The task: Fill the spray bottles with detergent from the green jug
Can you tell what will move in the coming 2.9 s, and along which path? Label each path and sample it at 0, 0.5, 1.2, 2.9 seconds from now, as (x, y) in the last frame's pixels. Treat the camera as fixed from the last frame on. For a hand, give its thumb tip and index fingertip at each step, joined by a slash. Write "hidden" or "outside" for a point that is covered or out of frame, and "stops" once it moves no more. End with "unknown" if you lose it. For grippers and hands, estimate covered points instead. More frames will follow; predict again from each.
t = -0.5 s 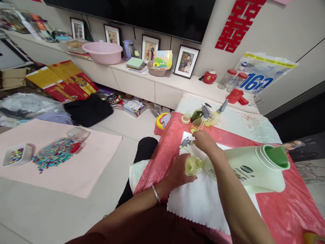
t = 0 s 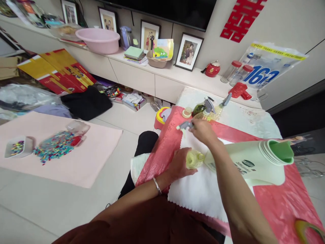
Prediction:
grey and green trigger spray head: (186, 126) (257, 142) (208, 155) (206, 155)
right hand: (190, 129)/(193, 127) (242, 148)/(246, 139) (203, 158)/(203, 153) (202, 158)/(200, 154)

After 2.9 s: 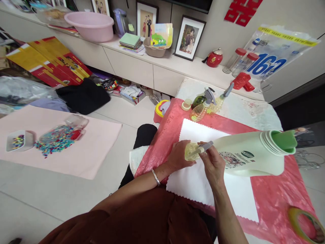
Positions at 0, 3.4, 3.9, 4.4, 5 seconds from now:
right hand: (200, 150)/(199, 146) (197, 150)/(199, 145) (195, 149)/(197, 144) (198, 149)/(197, 143) (194, 149)/(200, 146)

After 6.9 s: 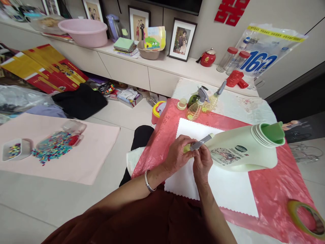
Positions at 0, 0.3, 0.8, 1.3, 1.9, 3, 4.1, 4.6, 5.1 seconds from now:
clear yellow spray bottle: (187, 150) (188, 150) (188, 150) (187, 150) (187, 150) (183, 151) (281, 154) (267, 148) hidden
grey and green trigger spray head: (200, 143) (199, 143) (199, 142) (200, 142) (200, 143) (197, 144) outside (299, 142) hidden
left hand: (198, 149)/(196, 142) (197, 151)/(194, 141) (196, 149)/(195, 142) (195, 148)/(196, 143) (194, 149)/(195, 143) (189, 159)/(188, 142) (178, 153)/(185, 149) stops
right hand: (196, 150)/(197, 144) (196, 149)/(198, 146) (194, 150)/(193, 143) (194, 150)/(193, 144) (193, 151)/(193, 143) (189, 149)/(193, 145) (303, 147)/(300, 152) (280, 140)/(282, 143) unknown

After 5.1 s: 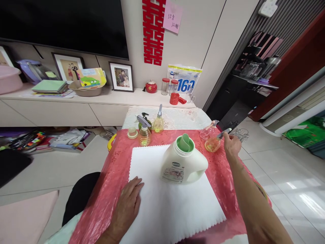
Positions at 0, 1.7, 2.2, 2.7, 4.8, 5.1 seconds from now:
clear yellow spray bottle: (145, 136) (145, 136) (145, 133) (139, 162) (143, 188) (143, 188)
grey and green trigger spray head: (144, 121) (144, 121) (144, 121) (137, 145) (143, 181) (134, 132)
left hand: (136, 193)/(144, 184) (135, 189)/(143, 177) (149, 138)/(142, 129) (144, 165)/(136, 152) (150, 199)/(139, 175) (149, 199)/(139, 175)

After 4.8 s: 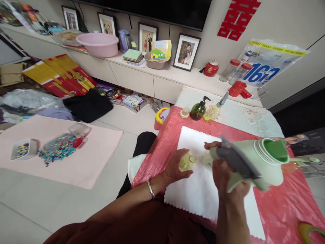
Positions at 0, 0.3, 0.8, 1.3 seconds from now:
grey and green trigger spray head: (239, 165) (226, 116) (184, 135) (183, 135)
right hand: (220, 159)/(219, 146) (217, 120)/(217, 107) (184, 133)/(188, 133) (291, 188)/(316, 182)

